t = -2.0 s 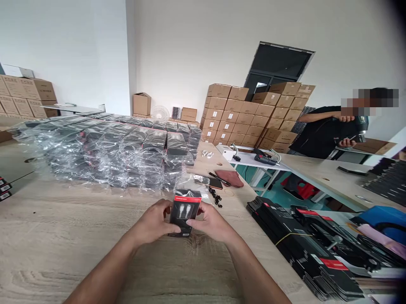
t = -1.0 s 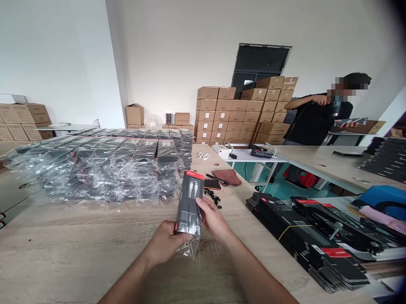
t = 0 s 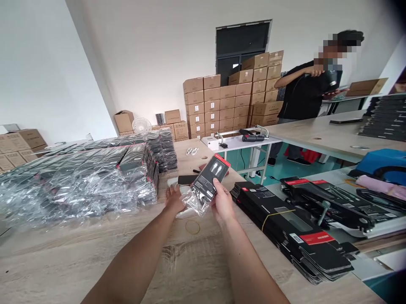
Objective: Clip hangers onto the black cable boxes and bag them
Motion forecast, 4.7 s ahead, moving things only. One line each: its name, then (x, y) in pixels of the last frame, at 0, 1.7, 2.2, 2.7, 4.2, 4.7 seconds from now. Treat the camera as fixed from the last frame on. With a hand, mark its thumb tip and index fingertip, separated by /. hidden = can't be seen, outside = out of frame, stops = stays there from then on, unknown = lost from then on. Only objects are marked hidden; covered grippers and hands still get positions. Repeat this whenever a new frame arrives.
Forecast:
black cable box in clear bag: (210, 180) (159, 192) stops
black cable box: hidden outside outside (120, 273) (133, 281) (136, 283)
left hand: (188, 195)/(176, 185) outside outside (137, 216)/(158, 228) (147, 240)/(154, 227) (149, 241)/(156, 226)

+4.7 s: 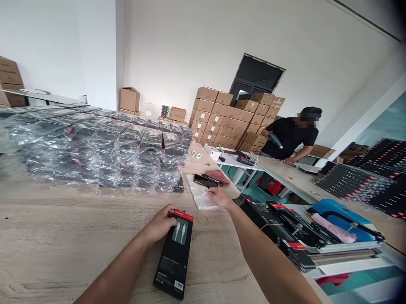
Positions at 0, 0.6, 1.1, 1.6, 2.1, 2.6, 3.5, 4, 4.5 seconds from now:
black cable box: (174, 253) (176, 253) (175, 251) (172, 243) (170, 244) (171, 246) (169, 247) (165, 256) (166, 250)
clear plastic bag: hidden (205, 176) (202, 211) (202, 213) (224, 187) (224, 190) (224, 193) (176, 223) (199, 218)
left hand: (177, 222)/(181, 211) (179, 220)/(184, 221) (181, 220)/(184, 222) (172, 218)/(177, 218) (172, 218)/(177, 217) (172, 218)/(177, 218) (173, 217)/(177, 219) (172, 201)/(178, 218) (179, 215)/(182, 213)
right hand: (204, 193)/(208, 196) (213, 175)/(216, 178) (195, 201)/(198, 210) (197, 218)/(199, 216) (235, 184)/(234, 186) unknown

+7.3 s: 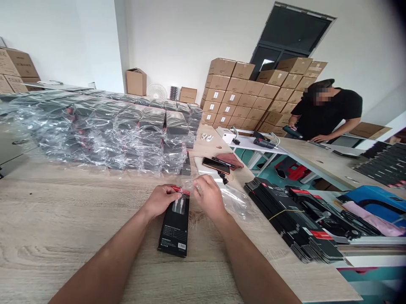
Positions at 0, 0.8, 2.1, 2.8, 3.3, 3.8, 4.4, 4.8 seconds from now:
black cable box: (176, 222) (177, 225) (178, 226) (177, 224) (177, 227) (175, 225) (168, 229) (171, 229)
clear plastic bag: (192, 189) (193, 184) (190, 185) (193, 184) (193, 184) (198, 184) (193, 186) (186, 188)
left hand: (183, 194)/(180, 198) (187, 202)/(181, 184) (189, 203)/(184, 182) (186, 201)/(186, 192) (188, 204)/(191, 194) (187, 204)/(189, 194) (183, 193)/(177, 180) (178, 189)/(180, 191)
right hand: (196, 189)/(191, 188) (196, 184)/(191, 185) (197, 184)/(191, 184) (202, 187)/(197, 185) (196, 191)/(196, 190) (203, 181)/(204, 185) (206, 186)/(202, 191) (194, 193)/(194, 193)

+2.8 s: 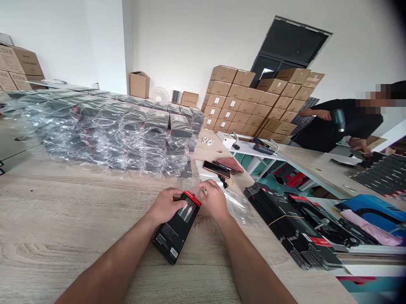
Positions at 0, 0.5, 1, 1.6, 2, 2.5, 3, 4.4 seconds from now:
black cable box: (177, 226) (177, 229) (176, 228) (169, 231) (171, 231) (171, 231) (172, 228) (178, 218)
clear plastic bag: (193, 187) (193, 187) (199, 186) (194, 189) (187, 190) (187, 191) (194, 208) (198, 200)
left hand: (187, 203)/(187, 194) (188, 207)/(191, 197) (188, 207)/(190, 196) (184, 195)/(178, 182) (179, 191)/(181, 193) (179, 192)/(181, 194) (189, 214)/(181, 205) (183, 197)/(187, 186)
right hand: (203, 190)/(197, 188) (196, 193)/(196, 193) (204, 184)/(205, 188) (207, 189)/(203, 194) (195, 196)/(195, 196) (196, 194)/(193, 195) (196, 193)/(193, 192) (202, 188)/(200, 190)

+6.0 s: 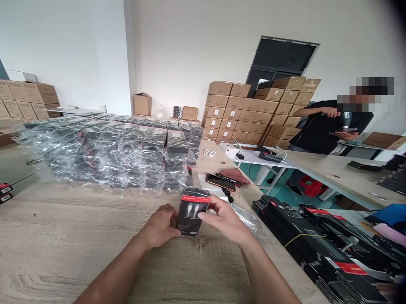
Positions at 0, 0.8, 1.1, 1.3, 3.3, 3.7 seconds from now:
black cable box: (192, 212) (206, 201) (198, 184) (215, 173) (189, 180) (189, 180)
black cable box: hidden hidden hidden hidden outside (178, 244)
clear plastic bag: (192, 215) (203, 212) (198, 194) (213, 183) (189, 186) (189, 186)
left hand: (184, 231)/(183, 215) (199, 227)/(193, 226) (196, 215)/(192, 214) (196, 223)/(193, 221) outside (163, 238)/(165, 234)
right hand: (197, 217)/(193, 204) (213, 192)/(209, 190) (205, 194)/(200, 196) (214, 177)/(211, 185) (201, 205)/(199, 201) (197, 220)/(191, 200)

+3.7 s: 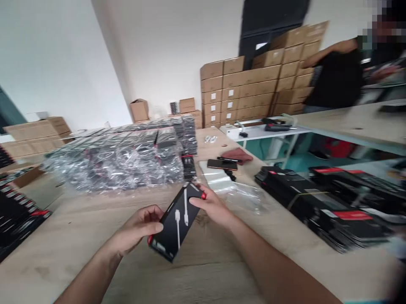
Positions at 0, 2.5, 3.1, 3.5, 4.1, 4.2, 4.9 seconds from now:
black cable box: (177, 221) (181, 232) (182, 233) (183, 233) (187, 223) (195, 213) (181, 217)
clear plastic bag: hidden hidden (215, 183) (214, 181) (209, 186) (210, 190) (214, 180)
left hand: (161, 217)/(166, 215) (183, 200)/(186, 200) (183, 201)/(188, 200) (185, 204)/(188, 194) (201, 187)/(199, 197) (210, 189)/(204, 192) (197, 188)/(195, 189)

